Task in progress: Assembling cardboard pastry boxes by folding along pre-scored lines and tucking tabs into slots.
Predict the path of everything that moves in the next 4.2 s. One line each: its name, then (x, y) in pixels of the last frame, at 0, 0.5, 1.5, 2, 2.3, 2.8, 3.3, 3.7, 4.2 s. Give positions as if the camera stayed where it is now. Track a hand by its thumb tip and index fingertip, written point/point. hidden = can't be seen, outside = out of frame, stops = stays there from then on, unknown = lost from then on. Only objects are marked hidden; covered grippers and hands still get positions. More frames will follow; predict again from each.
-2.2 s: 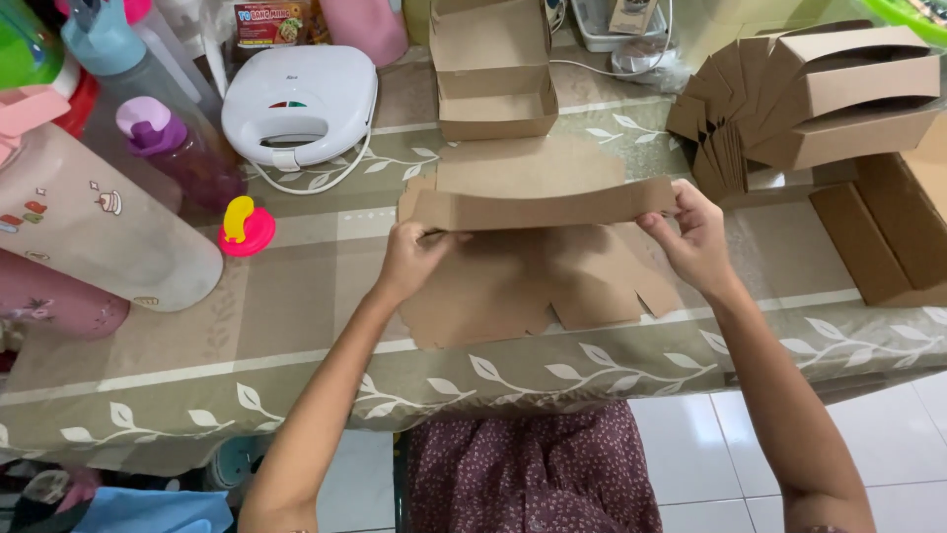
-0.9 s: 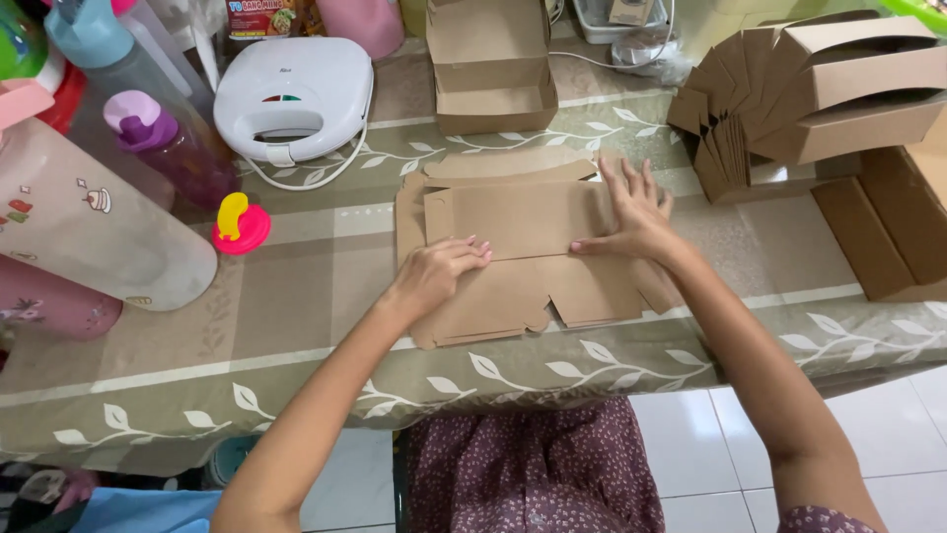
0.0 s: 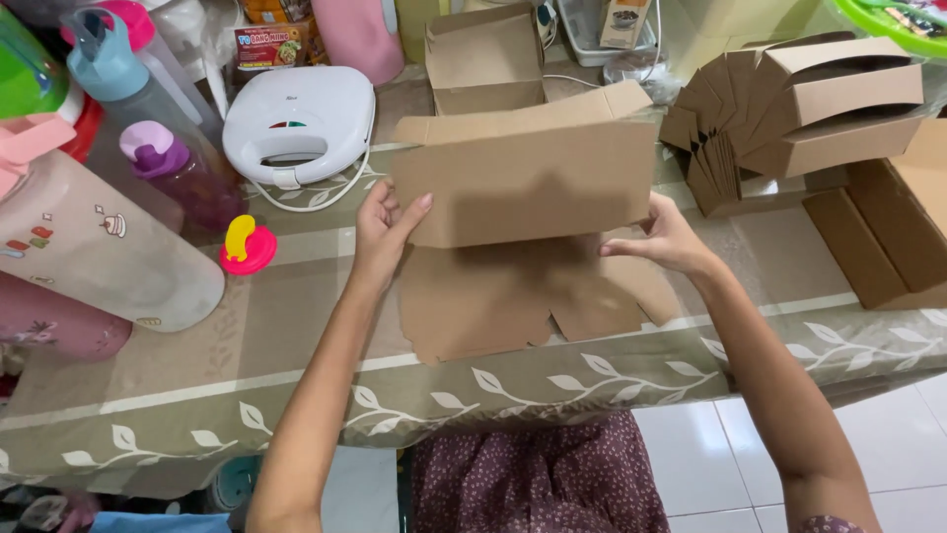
brown cardboard pastry box blank: (525, 178) (521, 202) (525, 212) (526, 210) (528, 168) (537, 174) (536, 202) (529, 212) (529, 222)
left hand: (426, 204)/(409, 193) (472, 232)/(451, 217) (484, 258)/(480, 260) (451, 266)/(435, 228) (462, 233)/(413, 179) (475, 211)/(460, 196) (474, 220)/(456, 208) (482, 231)/(432, 191) (508, 287)/(528, 278)
right hand: (601, 255)/(602, 212) (588, 232)/(592, 228) (570, 250)/(567, 261) (601, 261)/(614, 232) (608, 210)/(629, 194) (630, 212)/(623, 176) (586, 224)/(603, 195) (582, 232)/(634, 171) (554, 280)/(537, 285)

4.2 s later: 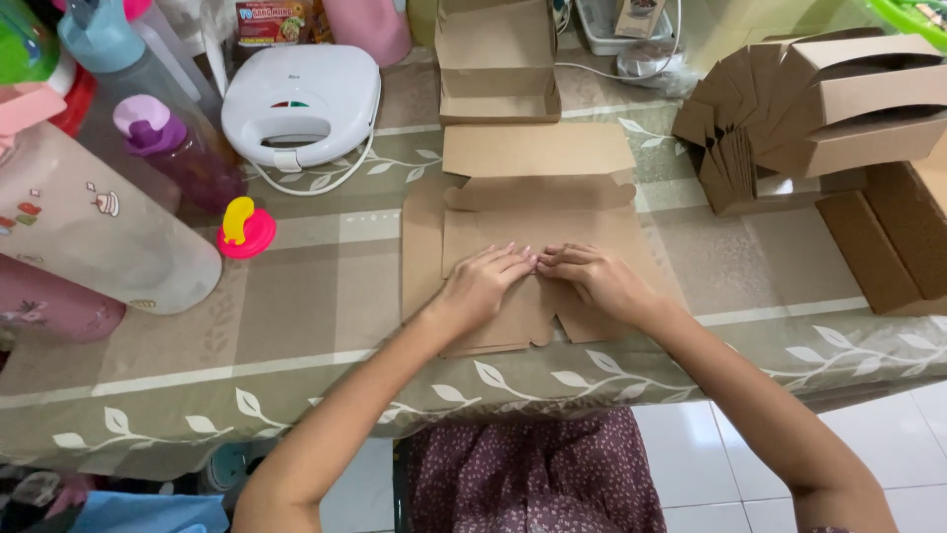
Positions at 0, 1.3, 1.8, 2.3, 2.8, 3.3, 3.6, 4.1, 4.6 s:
brown cardboard pastry box blank: (536, 210) (543, 137) (525, 146) (534, 149) (519, 148) (526, 149) (532, 155) (531, 203) (532, 201)
left hand: (511, 276)/(533, 267) (446, 164)/(421, 145) (461, 190)/(436, 177) (484, 200)/(472, 195) (474, 195)/(468, 200) (469, 193)/(465, 198) (482, 198)/(473, 199) (428, 175)/(443, 176) (456, 203)/(441, 164)
right hand: (560, 270)/(542, 275) (649, 138)/(669, 119) (610, 165)/(618, 171) (619, 160)/(622, 170) (575, 192)/(600, 170) (596, 190)/(602, 188) (636, 156)/(650, 147) (638, 166)/(638, 158) (633, 172)/(632, 151)

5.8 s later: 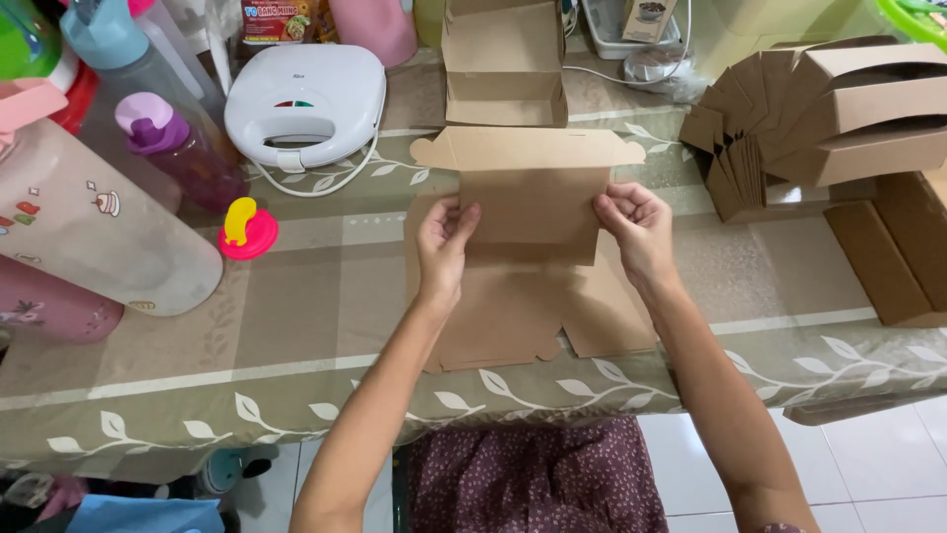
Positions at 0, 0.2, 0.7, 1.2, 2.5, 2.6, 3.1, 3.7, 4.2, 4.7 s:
brown cardboard pastry box blank: (530, 195) (531, 198) (526, 202) (519, 201) (532, 146) (547, 136) (594, 113) (527, 145) (552, 160) (585, 151)
left hand: (479, 203)/(473, 200) (480, 207)/(472, 208) (470, 203)/(467, 205) (449, 196)/(446, 200) (495, 230)/(494, 217) (498, 230)/(494, 213) (475, 207)/(435, 175) (470, 216)/(482, 220) (484, 222)/(497, 231) (496, 213)/(452, 173)
right hand: (598, 196)/(601, 186) (599, 198)/(602, 193) (596, 194)/(596, 194) (578, 217)/(584, 207) (634, 180)/(638, 160) (633, 180)/(635, 165) (640, 180)/(646, 187) (606, 190)/(623, 169) (639, 175)/(652, 146) (665, 177)/(667, 179)

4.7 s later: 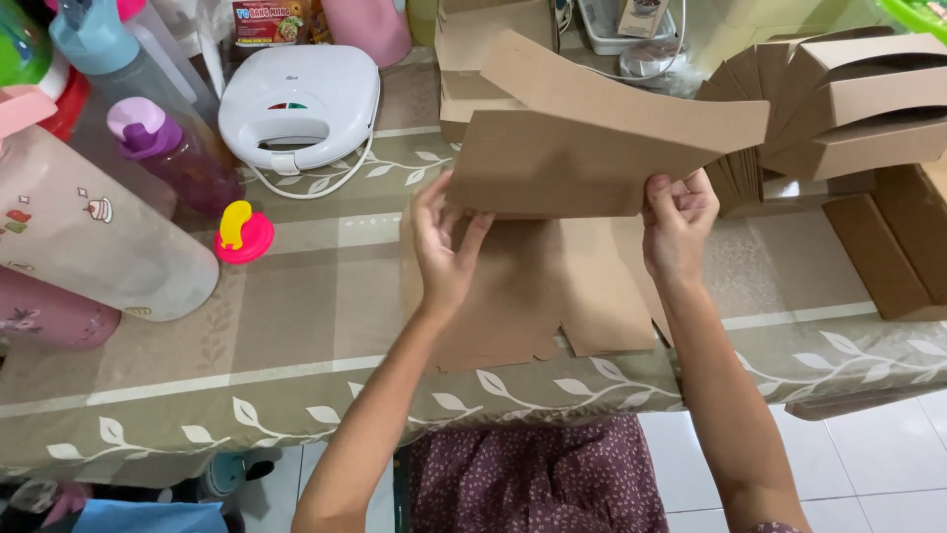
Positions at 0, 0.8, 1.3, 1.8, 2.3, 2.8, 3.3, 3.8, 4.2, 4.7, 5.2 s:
brown cardboard pastry box blank: (580, 148) (551, 186) (521, 202) (524, 173) (526, 183) (522, 188) (532, 200) (555, 186) (576, 204) (540, 160) (526, 138)
left hand: (492, 212)/(447, 173) (483, 224)/(484, 205) (438, 201)/(440, 206) (450, 201)/(448, 190) (443, 197)/(384, 161) (435, 203)/(444, 199) (470, 210)/(482, 209) (505, 256)/(454, 145) (506, 255)/(490, 246) (515, 218)/(502, 216) (515, 180)/(522, 163)
right hand: (661, 173)/(664, 175) (645, 176)/(644, 175) (593, 199)/(602, 190) (591, 205)/(602, 184) (598, 204)/(606, 204) (603, 189)/(663, 139) (624, 178)/(614, 167) (690, 140)/(674, 144) (676, 90)/(680, 62) (546, 198)/(560, 155) (563, 164)/(599, 107)

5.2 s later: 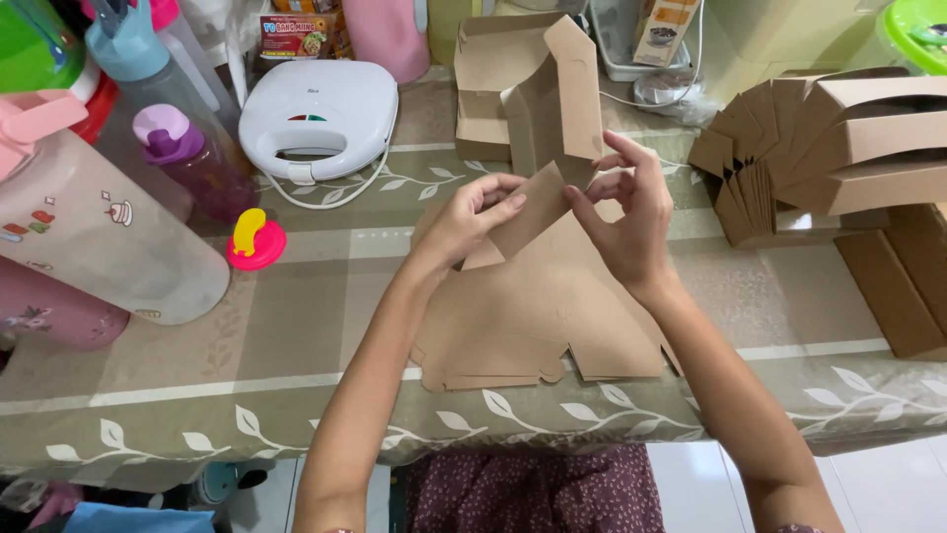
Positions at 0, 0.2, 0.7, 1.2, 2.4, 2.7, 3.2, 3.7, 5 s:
brown cardboard pastry box blank: (542, 160) (524, 164) (519, 170) (516, 172) (490, 168) (480, 171) (486, 169) (488, 159) (530, 177)
left hand: (529, 201)/(536, 183) (534, 201)/(542, 185) (534, 203)/(541, 188) (535, 208)/(541, 194) (514, 185)/(497, 143) (499, 188)/(473, 146) (520, 200)/(491, 156) (529, 208)/(501, 166) (522, 203)/(542, 184)
right hand: (577, 186)/(615, 133) (570, 193)/(576, 176) (583, 202)/(561, 201) (585, 201)/(559, 203) (510, 256)/(538, 197) (542, 235)/(518, 203) (533, 216)/(548, 205) (541, 212)/(557, 206) (551, 234)/(618, 128)

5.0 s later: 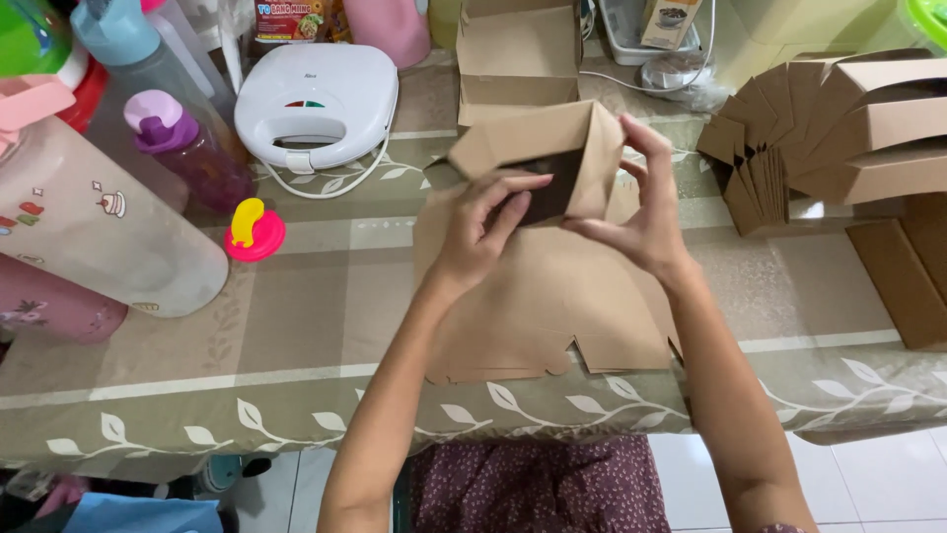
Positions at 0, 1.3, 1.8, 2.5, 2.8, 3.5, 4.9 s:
brown cardboard pastry box blank: (536, 166) (494, 192) (502, 190) (496, 191) (498, 188) (496, 188) (498, 169)
left hand: (528, 193)/(548, 173) (539, 216)/(536, 208) (537, 206)/(532, 200) (539, 207)/(525, 197) (542, 212)/(530, 209) (535, 212)/(532, 212) (518, 194)/(510, 192)
right hand: (557, 225)/(629, 114) (556, 196)/(558, 204) (561, 191)/(576, 193) (566, 193)/(577, 183) (567, 194)/(572, 194) (568, 188)/(572, 179) (528, 228)/(545, 210)

